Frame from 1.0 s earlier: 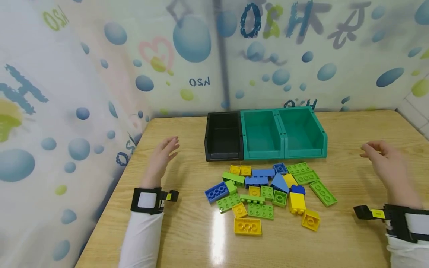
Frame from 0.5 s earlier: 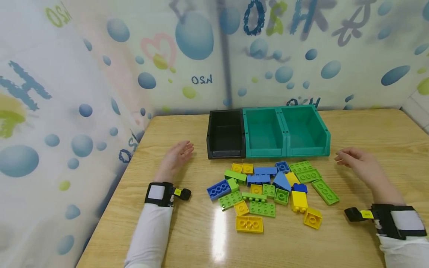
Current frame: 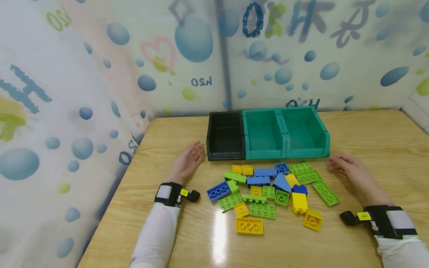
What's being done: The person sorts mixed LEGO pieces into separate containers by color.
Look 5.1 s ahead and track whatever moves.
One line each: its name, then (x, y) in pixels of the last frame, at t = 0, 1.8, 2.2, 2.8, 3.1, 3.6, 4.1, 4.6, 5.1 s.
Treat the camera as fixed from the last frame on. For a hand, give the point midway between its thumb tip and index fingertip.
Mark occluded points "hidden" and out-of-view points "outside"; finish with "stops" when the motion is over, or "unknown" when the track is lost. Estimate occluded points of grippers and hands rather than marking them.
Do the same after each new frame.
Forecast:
flat green LEGO plate: (326, 193) (344, 189) (347, 168) (331, 156) (320, 145) (300, 142) stops
left hand: (194, 142) (206, 150) stops
right hand: (327, 158) (328, 182) (344, 160) (334, 151) (324, 142) (299, 141) (295, 145) (289, 148) (312, 151)

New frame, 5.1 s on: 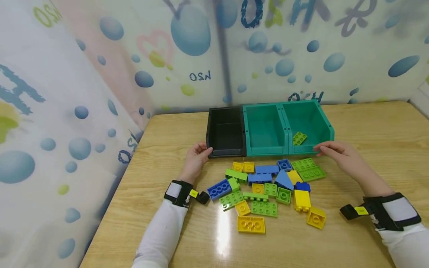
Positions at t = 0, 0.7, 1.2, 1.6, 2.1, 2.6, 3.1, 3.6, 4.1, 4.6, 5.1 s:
flat green LEGO plate: (313, 173) (313, 173) (311, 174) (312, 174) (314, 175) (318, 171) (325, 157) (318, 148) (314, 143) (311, 142) (307, 138)
right hand: (316, 148) (324, 158) (315, 169) (314, 172) (316, 175) (322, 165) (328, 154) (329, 144) (319, 148) (308, 150) (299, 150)

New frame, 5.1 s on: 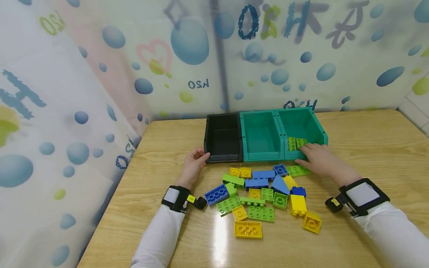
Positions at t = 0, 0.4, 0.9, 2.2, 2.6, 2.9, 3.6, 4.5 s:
flat green LEGO plate: (298, 170) (298, 170) (298, 170) (298, 171) (303, 173) (307, 171) (317, 159) (299, 142)
right hand: (295, 155) (294, 155) (308, 156) (294, 174) (296, 174) (299, 172) (314, 153) (301, 140)

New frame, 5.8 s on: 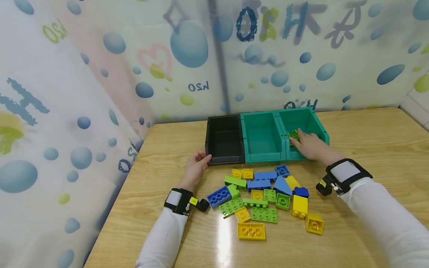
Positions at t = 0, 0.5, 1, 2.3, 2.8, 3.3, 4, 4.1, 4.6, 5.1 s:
small dark blue LEGO brick: (301, 192) (301, 192) (301, 192) (301, 192) (301, 192) (309, 192) (304, 173) (301, 166) (277, 146) (264, 146)
right hand: (291, 133) (294, 144) (303, 161) (296, 193) (298, 197) (300, 195) (297, 172) (296, 166) (271, 145) (258, 145)

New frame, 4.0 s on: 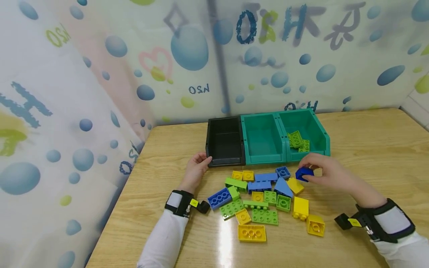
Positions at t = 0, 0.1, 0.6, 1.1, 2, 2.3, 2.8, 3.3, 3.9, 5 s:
small dark blue LEGO brick: (304, 174) (302, 167) (278, 148) (264, 147) (263, 150) stops
right hand: (298, 174) (296, 167) (272, 147) (258, 146) (253, 150) (255, 146) (264, 156) (281, 170) (290, 179) (295, 186)

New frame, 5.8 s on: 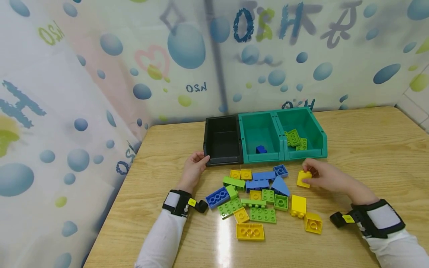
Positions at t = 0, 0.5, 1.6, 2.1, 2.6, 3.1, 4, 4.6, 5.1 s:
small yellow LEGO brick: (304, 179) (301, 168) (233, 147) (230, 151) stops
right hand: (299, 177) (293, 165) (228, 148) (224, 153) (224, 159) (228, 146) (267, 163) (284, 170) (285, 173)

